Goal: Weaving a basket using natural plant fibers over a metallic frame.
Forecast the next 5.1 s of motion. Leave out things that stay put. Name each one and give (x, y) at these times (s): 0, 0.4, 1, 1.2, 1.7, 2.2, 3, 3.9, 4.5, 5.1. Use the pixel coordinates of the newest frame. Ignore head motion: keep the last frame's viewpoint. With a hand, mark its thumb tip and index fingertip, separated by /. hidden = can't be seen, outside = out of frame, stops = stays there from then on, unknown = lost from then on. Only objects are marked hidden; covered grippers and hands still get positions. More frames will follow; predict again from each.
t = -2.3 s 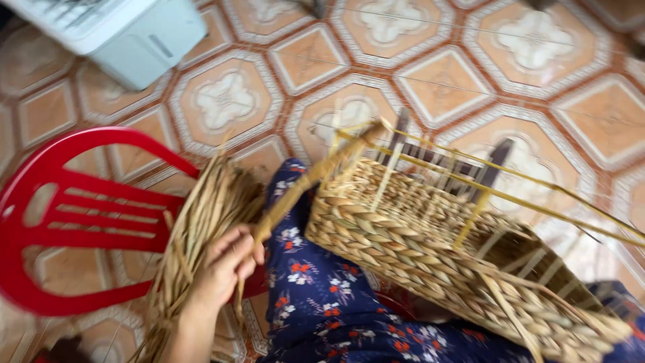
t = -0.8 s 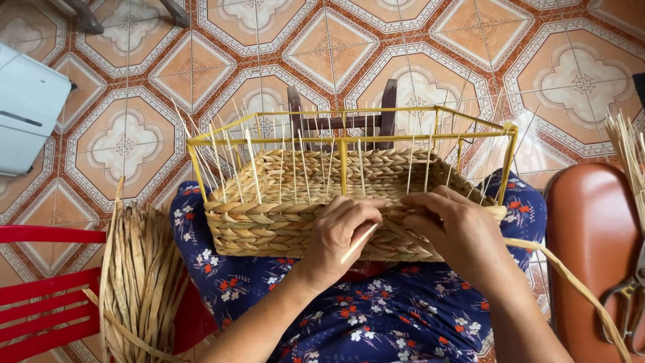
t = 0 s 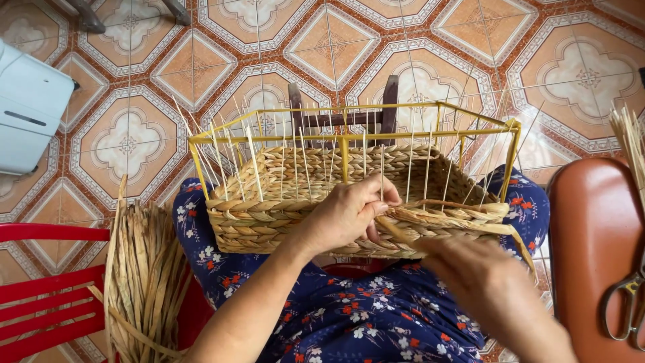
woven basket on yellow metal frame: (353, 190) (349, 191) (346, 192) (346, 190) (344, 192) (344, 191) (339, 192) (335, 191) (334, 192) (328, 193)
dried plant fiber strand: (489, 228) (483, 179) (511, 199) (495, 216) (527, 222) (541, 211) (566, 276) (570, 258) hidden hidden
left hand: (387, 202)/(390, 199) (392, 209)/(390, 204) (397, 212)/(395, 211) (405, 213)/(414, 204) (390, 209)/(392, 184) (415, 209)/(406, 207) (405, 199)/(403, 194) (400, 202)/(400, 194) (426, 208)/(418, 211) (418, 200)/(417, 201)
right hand: (425, 264)/(422, 248) (424, 213)/(417, 196) (445, 218)/(441, 186) (471, 217)/(480, 201) (416, 268)/(433, 204) (452, 240)/(446, 224) (452, 240)/(438, 245) (443, 259)/(455, 235) (510, 205)/(519, 200) (486, 197)/(473, 199)

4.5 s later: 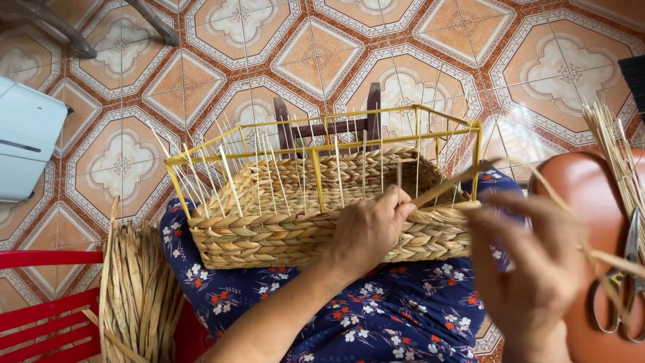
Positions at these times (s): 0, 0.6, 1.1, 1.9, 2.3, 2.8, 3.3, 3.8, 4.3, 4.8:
left hand: (412, 208)/(405, 212) (404, 201)/(404, 202) (405, 193)/(410, 196) (429, 210)/(424, 206) (417, 206)/(416, 196) (424, 200)/(426, 205) (417, 187)/(417, 179) (447, 209)/(442, 210) (432, 195)/(430, 193) (448, 196)/(455, 194)
right hand: (482, 201)/(490, 196) (468, 194)/(456, 196) (481, 217)/(484, 205) (447, 218)/(447, 202) (438, 200)/(435, 185) (481, 208)/(475, 182) (491, 218)/(501, 214) (491, 219)/(492, 202) (477, 185)/(466, 189) (489, 211)/(495, 202)

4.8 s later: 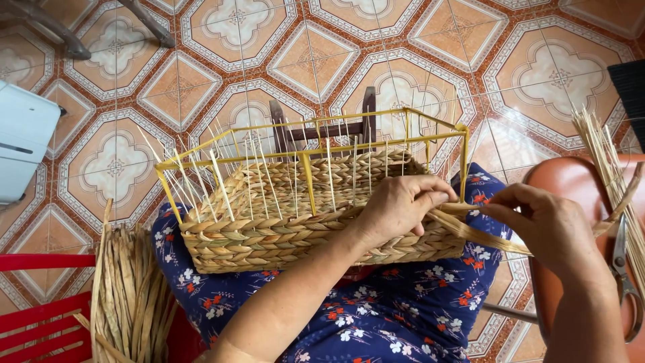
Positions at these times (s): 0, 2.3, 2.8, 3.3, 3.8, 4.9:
dried plant fiber strand: hidden (158, 248) (251, 344) (405, 308) (613, 261) (587, 245)
left hand: (445, 198)/(452, 195) (147, 293)/(157, 285) (343, 331)/(350, 323) (387, 258)/(391, 251) (448, 216)/(451, 203) (444, 208)/(445, 204)

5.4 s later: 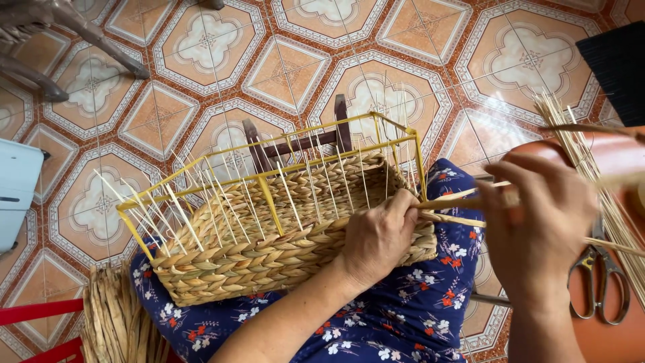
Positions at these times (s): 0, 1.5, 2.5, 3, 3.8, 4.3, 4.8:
dried plant fiber strand: (474, 223) (558, 270) (563, 274) (571, 269) (498, 245) (569, 277) (571, 215)
left hand: (416, 206)/(409, 208) (422, 197)/(415, 203) (419, 194)/(413, 199) (412, 191)/(410, 194) (408, 202)/(414, 187) (404, 190)/(409, 188) (413, 193)/(410, 192)
right hand: (478, 188)/(491, 174) (456, 168)/(447, 170) (484, 167)/(474, 175) (499, 182)/(489, 179) (559, 189)/(563, 176) (496, 213)/(479, 198) (442, 176)/(433, 173)

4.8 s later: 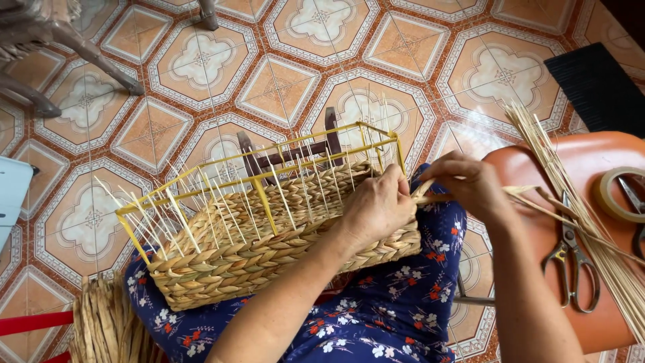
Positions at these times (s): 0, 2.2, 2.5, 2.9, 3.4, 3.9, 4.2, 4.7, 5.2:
woven basket on yellow metal frame: (274, 220) (289, 237) (279, 233) (301, 226) (293, 228) (291, 233) (297, 224) (287, 231) (297, 227)
left hand: (405, 195)/(403, 194) (203, 290)/(189, 286) (197, 285)/(179, 283) (190, 292)/(180, 290) (211, 280)/(214, 271) (192, 275)/(200, 266) (231, 283)/(226, 274) (201, 286)/(205, 282) (224, 281)/(232, 270)
right hand: (432, 180)/(424, 177) (343, 256)/(325, 214) unknown

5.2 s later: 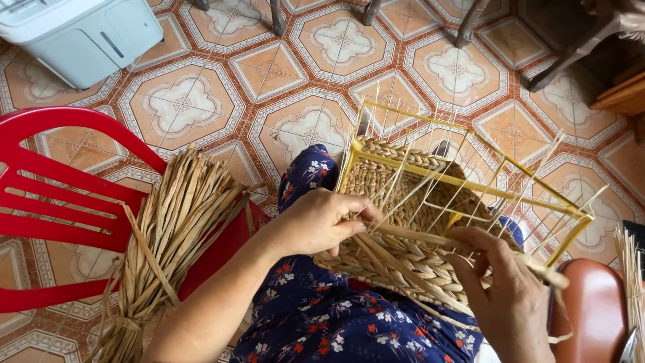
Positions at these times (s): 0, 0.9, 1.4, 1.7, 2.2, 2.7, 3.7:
left hand: (366, 228)/(374, 223) (372, 220)/(367, 197) (381, 228)/(371, 226) (370, 228)/(373, 226) (388, 235)/(395, 236) (362, 220)/(365, 211) (389, 227)/(392, 225)
right hand: (453, 258)/(463, 231) (452, 310)/(449, 281) (431, 271)/(429, 256) (401, 231)/(402, 214) (442, 267)/(454, 238) (454, 291)/(458, 278) (425, 258)/(411, 249)

